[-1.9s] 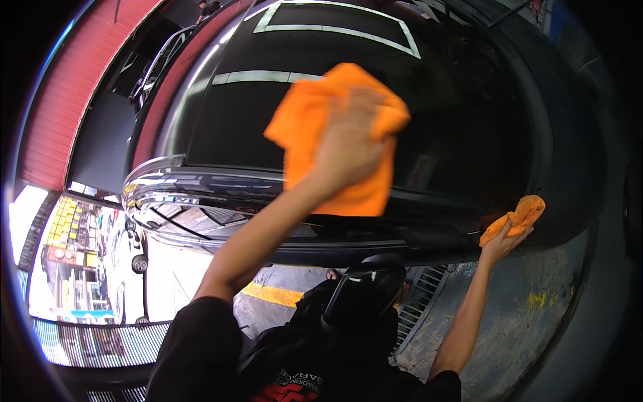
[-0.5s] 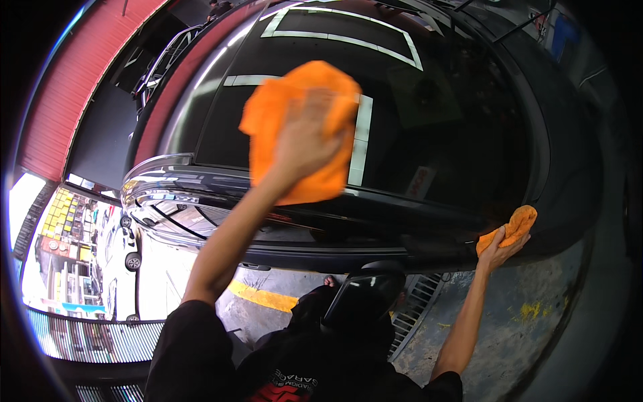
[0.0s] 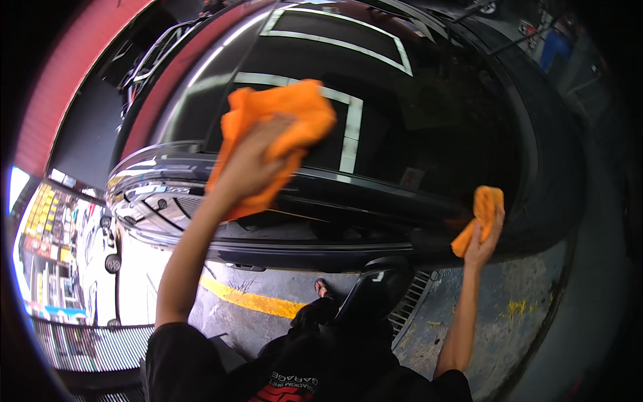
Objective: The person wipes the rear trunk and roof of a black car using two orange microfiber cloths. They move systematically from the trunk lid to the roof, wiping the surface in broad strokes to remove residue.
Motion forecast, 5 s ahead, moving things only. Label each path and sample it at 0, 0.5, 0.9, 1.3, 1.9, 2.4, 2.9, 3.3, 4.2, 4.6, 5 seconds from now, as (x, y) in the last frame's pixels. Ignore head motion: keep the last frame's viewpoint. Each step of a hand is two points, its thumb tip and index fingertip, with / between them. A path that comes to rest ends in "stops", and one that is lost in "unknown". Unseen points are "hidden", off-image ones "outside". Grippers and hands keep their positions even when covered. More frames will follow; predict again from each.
smooth orange microfiber cloth: (269, 141) (124, 158) (143, 172) (215, 153) (213, 158) (212, 155) (180, 158) (176, 158) (176, 163) (292, 171) (450, 208)
fluffy orange microfiber cloth: (480, 219) (372, 190) (356, 186) (471, 214) (440, 207) (443, 205) (408, 197) (255, 170) (369, 195) (496, 223) (535, 196)
left hand: (291, 159)/(293, 130) (97, 171)/(105, 146) (158, 163)/(155, 149) (220, 157)/(220, 129) (221, 157)/(220, 131) (219, 157)/(220, 132) (178, 158)/(175, 141) (167, 154)/(167, 140) (178, 154)/(172, 136) (300, 193)/(301, 155) (453, 250)/(467, 217)
right hand: (474, 221)/(492, 206) (348, 213)/(362, 177) (326, 196)/(345, 171) (451, 211)/(463, 197) (420, 208)/(429, 192) (426, 208)/(436, 193) (397, 206)/(406, 187) (231, 190)/(240, 160) (346, 216)/(371, 185) (490, 218)/(508, 212) (530, 185)/(545, 176)

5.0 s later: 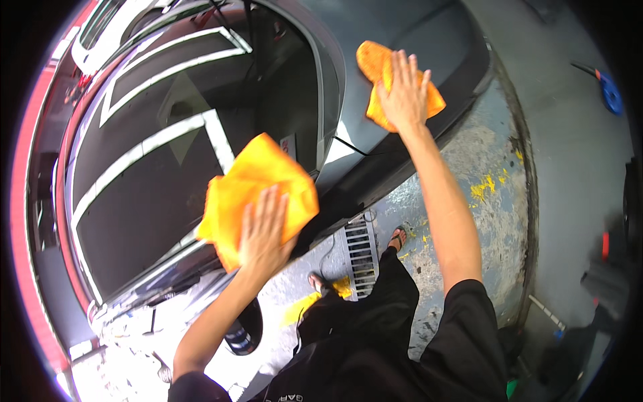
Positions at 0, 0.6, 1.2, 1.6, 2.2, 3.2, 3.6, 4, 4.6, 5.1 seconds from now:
smooth orange microfiber cloth: (258, 199) (308, 175) (340, 151) (316, 159) (343, 130) (345, 139) (354, 128) (346, 136) (339, 139) (339, 130)
fluffy orange microfiber cloth: (397, 86) (407, 58) (409, 70) (378, 131) (480, 76) (396, 158) (471, 48) (453, 68) (450, 58) (404, 106)
left hand: (299, 233)/(284, 193) (339, 195)/(323, 157) (381, 176)/(363, 138) (360, 180)/(335, 141) (365, 151)/(348, 108) (359, 146)/(342, 107) (367, 139)/(351, 101) (365, 148)/(341, 112) (365, 157)/(342, 118) (364, 145)/(341, 113)
right hand: (379, 78)/(396, 52) (395, 52)/(407, 29) (396, 80)/(400, 46) (362, 159)/(378, 126) (481, 58)/(495, 57) (375, 164)/(404, 142) (462, 42)/(477, 41) (440, 64)/(455, 57) (438, 56)/(453, 49) (403, 120)/(400, 82)

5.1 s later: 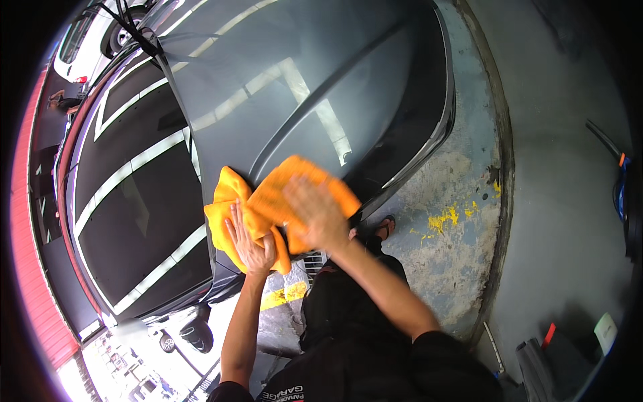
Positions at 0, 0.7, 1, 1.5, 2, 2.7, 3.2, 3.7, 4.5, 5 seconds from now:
smooth orange microfiber cloth: (241, 223) (247, 219) (241, 226) (246, 222) (303, 168) (356, 89) (353, 91) (353, 101) (355, 95) (355, 96)
fluffy orange microfiber cloth: (301, 201) (351, 96) (279, 185) (314, 155) (436, 22) (429, 3) (427, 3) (423, 28) (407, 26) (426, 79)
left hand: (265, 233)/(245, 205) (269, 232)/(245, 205) (273, 234)/(245, 210) (270, 236)/(244, 213) (332, 183)/(302, 148) (385, 108)/(357, 71) (381, 110)/(352, 76) (379, 117)/(351, 82) (385, 112)/(357, 77) (385, 114)/(358, 78)
right hand: (303, 210)/(300, 175) (344, 107)/(341, 70) (289, 185)/(282, 157) (311, 169)/(307, 145) (430, 21)/(444, 12) (427, 3)/(437, 4) (419, 2)/outside (414, 34)/(427, 19) (400, 16)/(412, 5) (411, 95)/(420, 78)

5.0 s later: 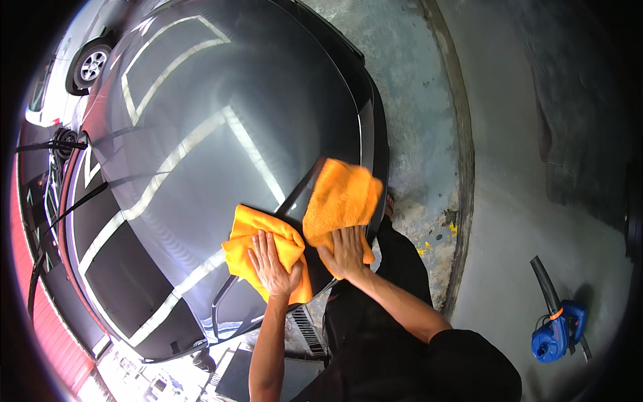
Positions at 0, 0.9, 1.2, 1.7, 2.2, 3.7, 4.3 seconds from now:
smooth orange microfiber cloth: (266, 252) (282, 239) (274, 261) (205, 308) (213, 326) (212, 322) (211, 321)
fluffy orange microfiber cloth: (342, 206) (373, 81) (336, 162) (236, 299) (297, 212) (173, 257) (208, 292)
left hand: (295, 257)/(267, 233) (323, 244)/(291, 211) (303, 266)/(268, 243) (213, 316)/(199, 319) (214, 315)/(199, 318) (217, 315)/(201, 317) (219, 315)/(202, 317)
right hand: (320, 233)/(336, 206) (365, 80)/(375, 62) (316, 183)/(331, 145) (232, 317)/(216, 303) (278, 218)/(293, 189) (182, 269)/(169, 250) (214, 297)/(195, 283)

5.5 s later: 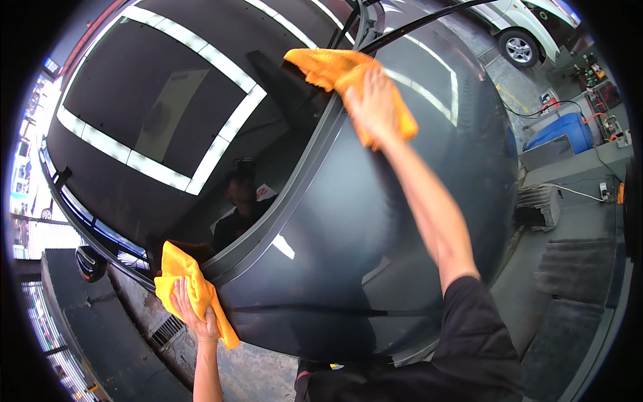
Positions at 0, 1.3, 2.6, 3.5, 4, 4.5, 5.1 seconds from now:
smooth orange microfiber cloth: (192, 292) (209, 290) (194, 292) (259, 276) (257, 278) (249, 274) (236, 275)
fluffy orange microfiber cloth: (357, 90) (337, 350) (367, 286) (326, 251) (492, 266) (479, 285) (462, 268)
left hand: (207, 306)/(186, 283) (229, 291)/(200, 272) (211, 294)/(189, 276) (273, 271)/(248, 242) (269, 265)/(244, 237) (259, 257)/(235, 230) (248, 254)/(224, 231)
right hand: (344, 99)/(367, 76) (359, 368)/(362, 346) (342, 283)/(372, 254) (303, 260)/(312, 218) (490, 258)/(502, 258) (464, 279)/(482, 272) (451, 269)/(472, 258)

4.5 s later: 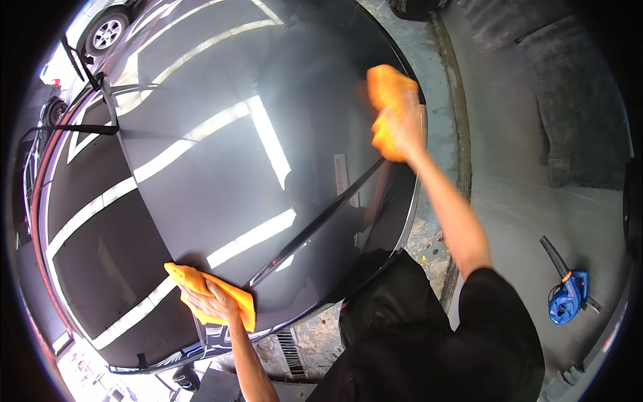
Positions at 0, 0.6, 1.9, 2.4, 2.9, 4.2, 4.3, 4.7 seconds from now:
smooth orange microfiber cloth: (213, 296) (212, 303) (227, 260) (220, 242) (225, 255) (226, 261) (224, 239) (219, 240)
fluffy orange microfiber cloth: (393, 112) (352, 119) (288, 92) (178, 180) (313, 55) (279, 28) (362, 7) (142, 137)
left hand: (206, 282)/(181, 284) (203, 287)/(179, 290) (228, 239)/(199, 245) (222, 222)/(193, 228) (231, 231)/(198, 238) (232, 243)/(202, 249) (232, 232)/(201, 237) (231, 228)/(199, 232)
right hand: (368, 124)/(381, 99) (342, 132)/(352, 100) (289, 108)/(277, 77) (186, 204)/(161, 183) (302, 68)/(309, 43) (274, 35)/(272, 16) (332, 10)/(342, 0) (140, 161)/(129, 140)

